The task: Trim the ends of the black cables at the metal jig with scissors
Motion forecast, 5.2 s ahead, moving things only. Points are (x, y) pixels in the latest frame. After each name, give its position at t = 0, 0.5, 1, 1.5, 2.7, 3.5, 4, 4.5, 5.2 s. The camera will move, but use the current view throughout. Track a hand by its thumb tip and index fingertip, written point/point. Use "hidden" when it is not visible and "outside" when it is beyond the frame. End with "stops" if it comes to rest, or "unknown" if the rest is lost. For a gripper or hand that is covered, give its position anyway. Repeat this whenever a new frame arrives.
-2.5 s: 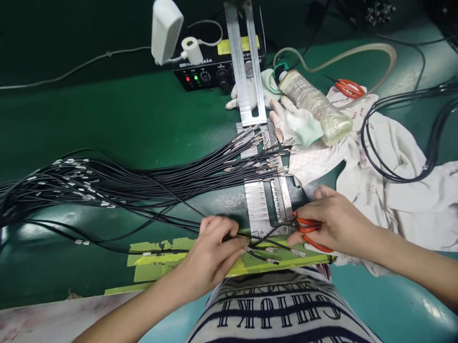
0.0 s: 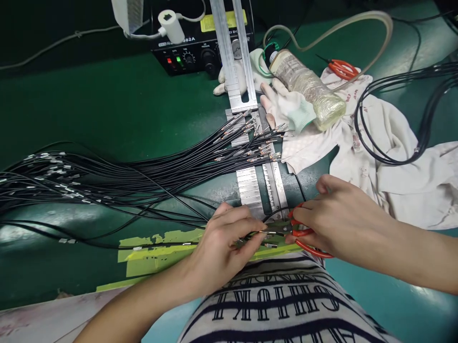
orange-handled scissors: (295, 231) (293, 230) (292, 227) (305, 214) (294, 227) (294, 228) (293, 228) (311, 199) (316, 206)
black cable with metal tip: (193, 199) (194, 199) (195, 197) (197, 199) (195, 206) (195, 206) (195, 208) (183, 227) hidden
left hand: (262, 234)/(267, 232) (261, 232)/(268, 232) (262, 231)/(268, 230) (262, 227)/(269, 219) (260, 230)/(266, 239) (263, 234)/(268, 239) (262, 234)/(269, 237) (240, 254)/(245, 254) (244, 168)/(245, 163)
right hand: (298, 225)/(315, 229) (289, 234)/(311, 223) (289, 226)/(309, 225) (292, 214)/(325, 219) (291, 224)/(312, 220) (287, 233)/(316, 225) (285, 229)/(314, 222) (295, 205)/(318, 208) (300, 215)/(335, 214)

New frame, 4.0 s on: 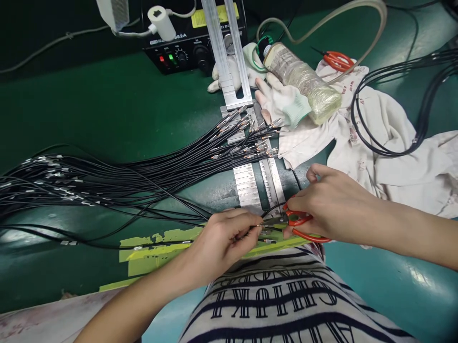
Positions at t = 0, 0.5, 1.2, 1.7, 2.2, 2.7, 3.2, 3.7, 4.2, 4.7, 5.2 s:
orange-handled scissors: (291, 223) (308, 193) (312, 200) (317, 190) (324, 188) (319, 207) (309, 224) (306, 225) stops
black cable with metal tip: (192, 205) (181, 225) hidden hidden hidden hidden hidden hidden hidden hidden hidden
black cable with metal tip: hidden hidden (178, 186) (184, 186) (190, 189) (210, 189) (210, 196) stops
left hand: (259, 229)/(267, 232) (238, 250)/(244, 250) (240, 164)/(241, 159) (249, 161)/(251, 162) (256, 174)/(260, 176) (278, 207)/(284, 205) (273, 223)/(278, 223) (274, 226)/(277, 225) (273, 227)/(276, 226) (273, 228)/(278, 228) (273, 230)/(277, 230)
right hand: (283, 224)/(311, 216) (292, 200)/(315, 203) (297, 210)/(332, 207) (296, 200)/(323, 204) (303, 196)/(318, 201) (307, 217)/(333, 213) (301, 227)/(327, 224) (302, 224)/(322, 223) (300, 234)/(330, 227) (302, 228)/(322, 224) (300, 231)/(325, 230)

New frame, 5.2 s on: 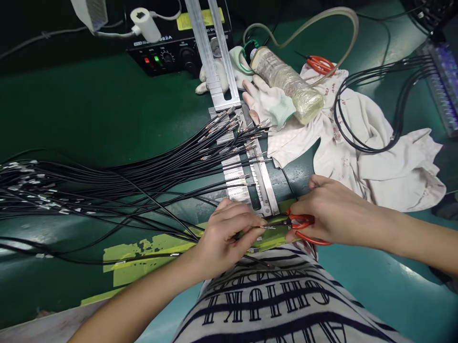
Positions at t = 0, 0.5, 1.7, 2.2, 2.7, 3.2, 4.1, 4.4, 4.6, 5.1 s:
orange-handled scissors: (293, 224) (294, 228) (294, 228) (296, 229) (296, 231) (304, 217) (295, 224) stops
black cable with metal tip: (201, 198) (201, 199) (202, 200) (202, 202) (202, 204) (200, 203) (199, 206) stops
right hand: (290, 228)/(313, 225) (290, 226)/(310, 224) (291, 229)/(315, 230) (288, 239)/(317, 232) (290, 239)/(320, 238) (291, 236)/(324, 223) (294, 225)/(309, 221) (293, 224)/(312, 224) (292, 226)/(312, 227) (291, 233)/(318, 228)

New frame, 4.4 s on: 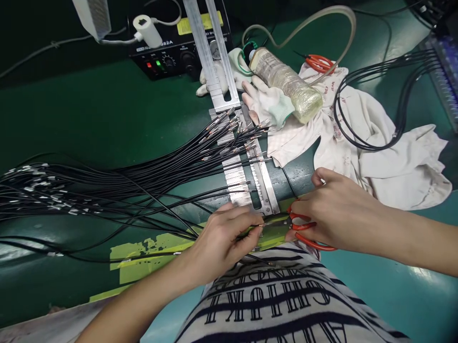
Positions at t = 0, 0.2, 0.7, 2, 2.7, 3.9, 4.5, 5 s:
orange-handled scissors: (295, 224) (294, 225) (296, 223) (301, 215) (293, 228) (288, 231) (294, 224) (290, 210)
black cable with metal tip: (210, 196) (210, 196) (210, 196) (210, 196) (210, 196) (210, 196) (182, 203) (176, 210)
left hand: (260, 229)/(265, 229) (259, 231)/(267, 229) (260, 231)/(266, 230) (260, 229)/(271, 225) (262, 234)/(266, 234) (261, 238)/(266, 237) (242, 206)/(247, 201) (235, 204)/(248, 198)
right hand: (293, 223)/(312, 222) (292, 224)/(312, 225) (291, 232)/(317, 226) (290, 225)/(321, 218) (292, 225)/(315, 226) (286, 230)/(304, 227) (288, 226)/(302, 216) (279, 215)/(301, 210)

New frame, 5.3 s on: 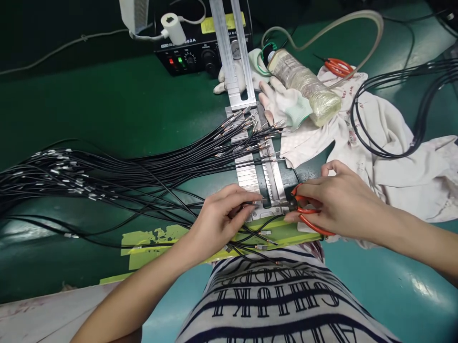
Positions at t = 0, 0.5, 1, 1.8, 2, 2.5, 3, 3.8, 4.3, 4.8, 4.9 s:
orange-handled scissors: (300, 206) (288, 206) (286, 206) (285, 212) (285, 212) (284, 216) (292, 218) (295, 205) (288, 207) (286, 211) (285, 212)
black cable with metal tip: (224, 187) (224, 187) (224, 187) (224, 187) (224, 187) (224, 187) (224, 187) (191, 207) stops
left hand: (252, 207)/(263, 199) (252, 209)/(260, 208) (252, 210)/(259, 206) (254, 215)/(260, 217) (255, 215)/(261, 216) (255, 218)/(262, 219) (259, 234)/(266, 234) (245, 205)/(257, 200) (251, 212)/(261, 207) (253, 216)/(260, 217) (253, 217)/(260, 217)
right hand: (286, 215)/(314, 209) (281, 212)/(302, 205) (280, 209)/(301, 204) (284, 211)/(299, 208) (284, 214)/(302, 211) (281, 219)/(302, 211) (285, 223)/(311, 220) (284, 214)/(314, 208) (284, 210)/(302, 203) (291, 207)/(302, 207) (291, 207)/(302, 207)

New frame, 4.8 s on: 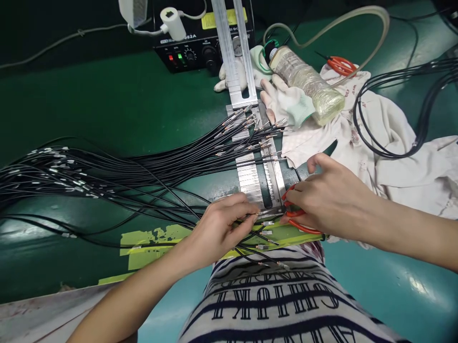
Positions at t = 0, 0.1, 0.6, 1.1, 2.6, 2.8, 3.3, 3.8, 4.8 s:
orange-handled scissors: (288, 212) (287, 212) (287, 213) (308, 206) (306, 215) (307, 216) (308, 218) (304, 219) (305, 220)
black cable with metal tip: hidden hidden hidden (199, 173) (207, 187) (206, 187) stops
left hand: (254, 217)/(261, 217) (254, 218)/(261, 217) (256, 221)/(265, 219) (263, 207)/(267, 207) (274, 216)/(279, 218) stops
right hand: (293, 207)/(304, 207) (293, 207)/(304, 208) (284, 217)/(305, 212) (296, 214)/(327, 210) (304, 215)/(328, 216) (305, 215)/(331, 218) (297, 229)/(330, 223) (296, 227)/(323, 224) (295, 229)/(329, 226)

